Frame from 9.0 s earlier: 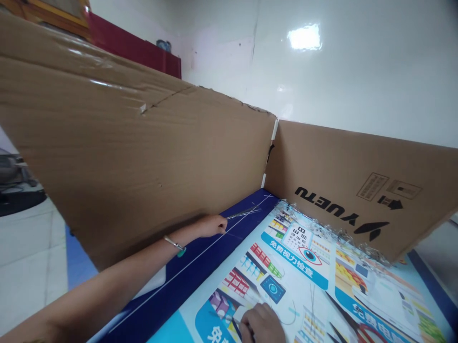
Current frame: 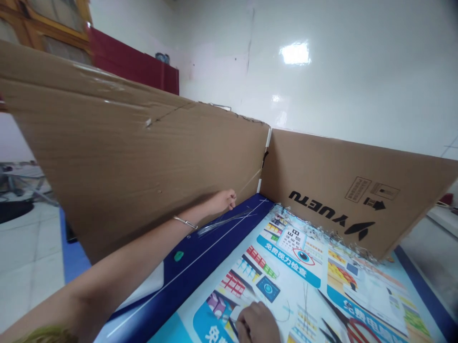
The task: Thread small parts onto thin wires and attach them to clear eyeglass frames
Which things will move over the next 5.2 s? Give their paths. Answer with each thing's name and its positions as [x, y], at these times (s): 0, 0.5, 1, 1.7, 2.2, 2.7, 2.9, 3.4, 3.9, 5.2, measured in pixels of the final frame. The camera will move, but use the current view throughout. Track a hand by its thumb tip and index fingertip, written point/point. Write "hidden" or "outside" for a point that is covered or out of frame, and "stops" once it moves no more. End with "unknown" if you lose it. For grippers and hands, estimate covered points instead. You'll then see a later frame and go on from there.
small bunch of thin metal wires: [242, 189] [238, 229] [232, 240] [220, 237] [223, 239] [228, 239] [231, 238] [238, 253] [243, 250] [231, 260]
left hand: [235, 199]/[238, 199] [239, 244]/[242, 245] [232, 259]/[237, 260] [220, 251]/[225, 255] [221, 254]/[230, 255] [227, 260]/[233, 261] [228, 261]/[234, 263] [230, 265]/[236, 265] [233, 269]/[239, 266] [227, 267]/[231, 268]

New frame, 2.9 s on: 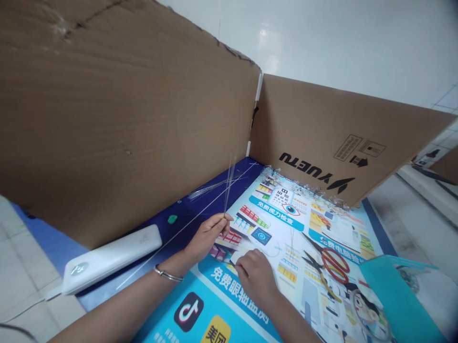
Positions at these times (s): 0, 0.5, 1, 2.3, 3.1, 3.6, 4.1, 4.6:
small bunch of thin metal wires: [227, 199] [236, 212] [240, 209] [229, 218] hidden hidden hidden hidden
left hand: [227, 219]/[233, 221] [229, 223]/[235, 222] [232, 226]/[237, 223] [225, 224]/[229, 225] [226, 231]/[226, 233] [227, 233]/[228, 236] [235, 244]/[238, 249] [226, 269]/[228, 277]
right hand: [239, 265]/[238, 269] [239, 264]/[238, 268] [238, 267]/[238, 266] [238, 266]/[236, 270] [249, 266]/[241, 263] [250, 264]/[243, 263] [244, 267]/[237, 267] [245, 267]/[240, 271]

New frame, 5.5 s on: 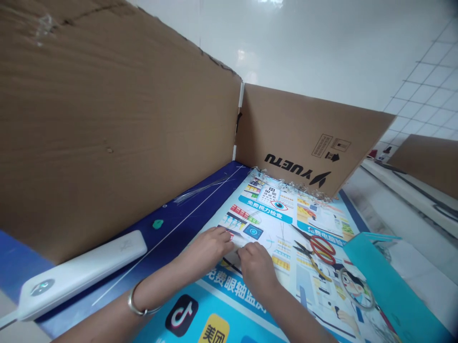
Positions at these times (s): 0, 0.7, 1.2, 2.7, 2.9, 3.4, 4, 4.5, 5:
left hand: [230, 248]/[227, 254] [231, 243]/[235, 248] [243, 244]/[240, 247] [227, 250]/[232, 257] [229, 251]/[233, 259] [225, 250]/[232, 256] [206, 257]/[209, 262] [206, 264]/[204, 260] [214, 231]/[212, 230]
right hand: [244, 255]/[240, 258] [248, 250]/[245, 250] [247, 245]/[248, 246] [237, 256]/[232, 258] [237, 255]/[233, 261] [240, 251]/[234, 255] [234, 256]/[231, 264] [234, 259]/[227, 261] [228, 268]/[221, 262]

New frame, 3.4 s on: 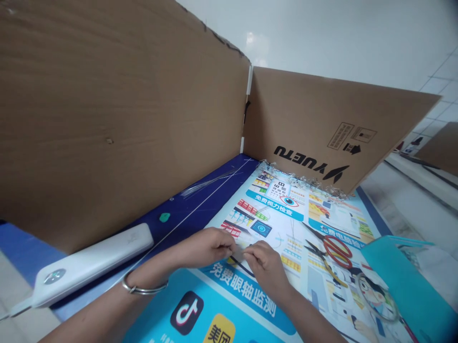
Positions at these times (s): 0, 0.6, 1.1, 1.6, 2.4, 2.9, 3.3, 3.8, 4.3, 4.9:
small bunch of thin metal wires: hidden hidden hidden hidden hidden hidden [242, 207] [258, 198] [251, 200] [246, 193]
left hand: [230, 252]/[238, 259] [210, 257]/[213, 262] [211, 265]/[209, 260] [219, 229]/[217, 227] [214, 233]/[219, 232] [221, 228]/[226, 225] [236, 216]/[241, 220] [257, 218]/[259, 222] [251, 219]/[255, 225] [245, 214]/[249, 218]
right hand: [247, 253]/[241, 257] [241, 257]/[237, 265] [241, 260]/[233, 262] [233, 270]/[227, 263] [236, 276]/[231, 277] [234, 276]/[229, 275] [236, 277]/[233, 275] [239, 279]/[236, 281] [240, 275]/[236, 275] [239, 274]/[234, 276]

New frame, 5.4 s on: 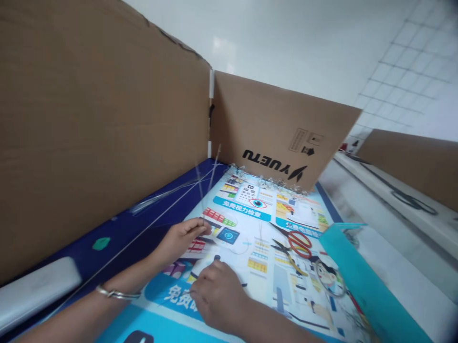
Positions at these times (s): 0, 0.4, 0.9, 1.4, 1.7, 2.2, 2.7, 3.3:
small bunch of thin metal wires: [204, 201] [210, 204] [209, 219] [207, 223] [207, 223] [197, 197] [210, 206] [214, 207]
left hand: [207, 227]/[210, 230] [208, 232]/[212, 233] [203, 233]/[208, 237] [201, 233]/[208, 235] [202, 233]/[208, 235] [203, 229]/[208, 231] [214, 243]/[219, 245] [215, 244]/[220, 248]
right hand: [194, 297]/[192, 295] [197, 294]/[194, 293] [187, 297]/[189, 296] [193, 305]/[189, 311] [190, 301]/[189, 308] [210, 267]/[206, 271] [218, 259]/[216, 266] [219, 259]/[217, 261]

